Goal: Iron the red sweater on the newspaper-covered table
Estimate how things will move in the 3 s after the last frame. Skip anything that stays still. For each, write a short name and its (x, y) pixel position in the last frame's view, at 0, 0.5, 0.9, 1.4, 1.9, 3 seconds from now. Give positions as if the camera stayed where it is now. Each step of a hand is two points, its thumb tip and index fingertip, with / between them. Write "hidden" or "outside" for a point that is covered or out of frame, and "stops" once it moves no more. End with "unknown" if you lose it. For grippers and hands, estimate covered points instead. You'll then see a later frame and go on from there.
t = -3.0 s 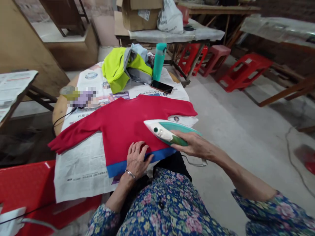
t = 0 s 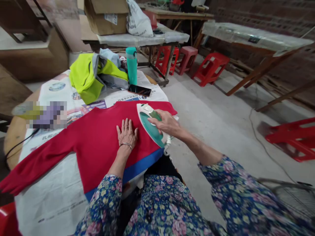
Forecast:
green and white iron: (153, 125) (156, 117) (183, 112) (138, 109) (137, 111) (129, 108)
right hand: (146, 119)/(152, 121) (149, 105)/(154, 107) (176, 102)/(179, 105) (130, 106)/(134, 105) (128, 103)/(131, 104) (129, 112)/(133, 106)

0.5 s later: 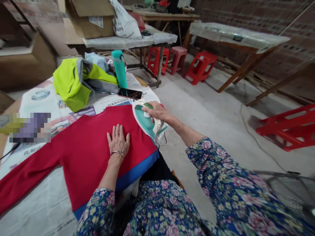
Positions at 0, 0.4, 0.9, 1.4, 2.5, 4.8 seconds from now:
green and white iron: (148, 120) (174, 113) (128, 113) (128, 115) (119, 113) (95, 172)
left hand: (126, 134)/(121, 125) (126, 133)/(122, 125) (126, 135)/(119, 129) (126, 135)/(121, 128) (129, 136)/(125, 129) (94, 157)/(82, 152)
right hand: (140, 108)/(145, 110) (167, 103)/(170, 106) (119, 111)/(123, 110) (117, 108)/(121, 108) (119, 117)/(122, 110) (103, 135)/(100, 135)

